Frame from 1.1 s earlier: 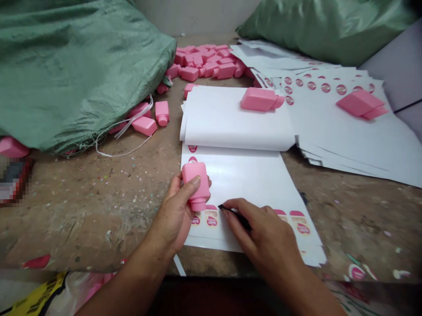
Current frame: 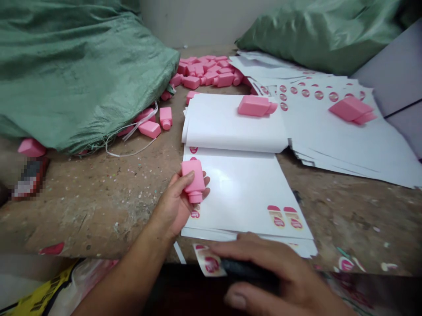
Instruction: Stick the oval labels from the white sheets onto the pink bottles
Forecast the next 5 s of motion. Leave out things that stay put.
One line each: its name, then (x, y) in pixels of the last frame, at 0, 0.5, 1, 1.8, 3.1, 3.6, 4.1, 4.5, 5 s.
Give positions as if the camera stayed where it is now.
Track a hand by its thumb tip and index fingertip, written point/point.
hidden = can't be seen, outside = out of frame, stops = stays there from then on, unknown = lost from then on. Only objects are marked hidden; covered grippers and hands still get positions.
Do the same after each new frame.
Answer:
black pen-like tool: (247, 271) (283, 228) (280, 231) (274, 230) hidden hidden (266, 211) (226, 210) (218, 206)
pink plastic bottle: (193, 180) (237, 229) (237, 230) (235, 231) hidden hidden hidden hidden hidden
pink plastic bottle: (150, 129) (150, 129) (150, 129) (150, 129) (150, 129) (150, 129) (156, 130) (183, 170) (185, 177)
pink and cream label: (210, 261) (256, 235) (255, 239) (250, 234) hidden hidden hidden hidden hidden
left hand: (194, 172)/(194, 167) (224, 198)/(227, 190) (216, 196)/(232, 193) (255, 229)/(229, 196) (85, 221)/(89, 209) (106, 149)/(102, 146) (159, 138)/(161, 126) (182, 160)/(187, 157) (190, 169)/(193, 160)
right hand: (223, 263)/(211, 244) (256, 221)/(263, 199) (257, 223)/(260, 203) (260, 223)/(254, 205) unknown

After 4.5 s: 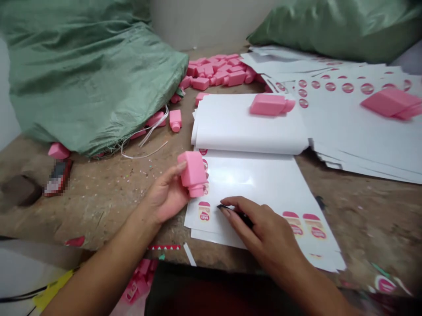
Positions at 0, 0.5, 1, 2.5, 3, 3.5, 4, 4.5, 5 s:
black pen-like tool: (239, 214) (229, 210) (226, 209) (218, 250) (268, 227) (280, 236) (276, 232) (279, 241) (278, 235)
pink plastic bottle: (193, 172) (195, 179) (196, 181) (195, 180) (218, 218) (236, 238) (236, 237) (238, 249) (196, 255)
pink and cream label: (204, 212) (204, 212) (204, 212) (196, 210) (242, 242) (248, 247) (247, 243) (245, 247) (195, 258)
left hand: (192, 162)/(197, 160) (201, 171)/(203, 162) (203, 173)/(203, 165) (198, 171)/(202, 163) (215, 193)/(224, 191) (219, 198)/(245, 201) (236, 213)/(241, 205) (266, 267)/(242, 214) (192, 234)/(198, 221)
right hand: (229, 210)/(222, 206) (222, 201)/(219, 206) (219, 198)/(218, 207) (208, 248)/(200, 221) (241, 220)/(249, 212) (253, 226)/(258, 215) (252, 223)/(253, 211) (252, 230)/(253, 218) (246, 230)/(245, 224)

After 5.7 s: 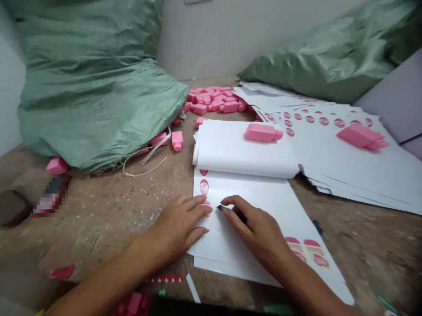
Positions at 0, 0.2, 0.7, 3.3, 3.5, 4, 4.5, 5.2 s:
black pen-like tool: (236, 213) (232, 207) (228, 204) hidden (288, 263) (321, 291) (316, 286) (310, 286)
pink plastic bottle: (177, 140) (177, 140) (177, 140) (168, 145) (203, 208) (244, 285) (243, 275) (243, 278)
pink and cream label: (206, 208) (206, 208) (206, 208) hidden (265, 284) (289, 310) (277, 277) (276, 301)
left hand: (206, 229)/(213, 213) (205, 231)/(213, 214) (206, 233)/(214, 215) (175, 146)/(170, 136) (193, 198)/(185, 190) (247, 272)/(237, 238) (245, 263)/(238, 239) (241, 255)/(239, 239)
right hand: (226, 207)/(221, 207) (222, 201)/(220, 204) (221, 197)/(220, 202) unknown

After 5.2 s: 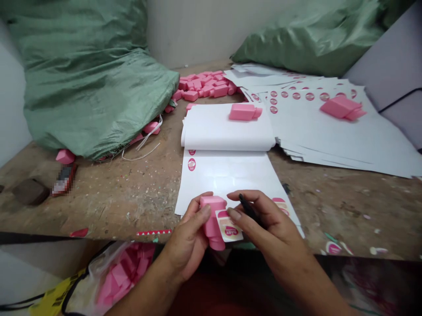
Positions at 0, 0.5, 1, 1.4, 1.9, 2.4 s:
black pen-like tool: (251, 212) (243, 216) (241, 215) (239, 215) (238, 215) (252, 210)
pink and cream label: (229, 226) (219, 219) (217, 221) (217, 221) (217, 221) (212, 217)
left hand: (210, 203)/(213, 196) (199, 195)/(211, 192) (199, 196)/(209, 191) (200, 196)/(208, 192) (207, 201)/(208, 193) (214, 208)/(207, 195)
right hand: (227, 206)/(227, 199) (222, 213)/(226, 196) (222, 214)/(223, 196) (220, 213)/(221, 196) (221, 213)/(221, 195) (229, 205)/(227, 200)

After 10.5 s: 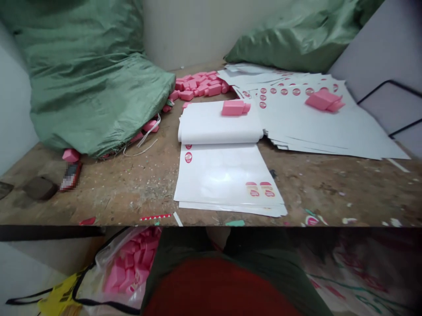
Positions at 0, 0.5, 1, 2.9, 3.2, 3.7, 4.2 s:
black pen-like tool: hidden (318, 184) (297, 183) (277, 186) (275, 188) (274, 187) (271, 187)

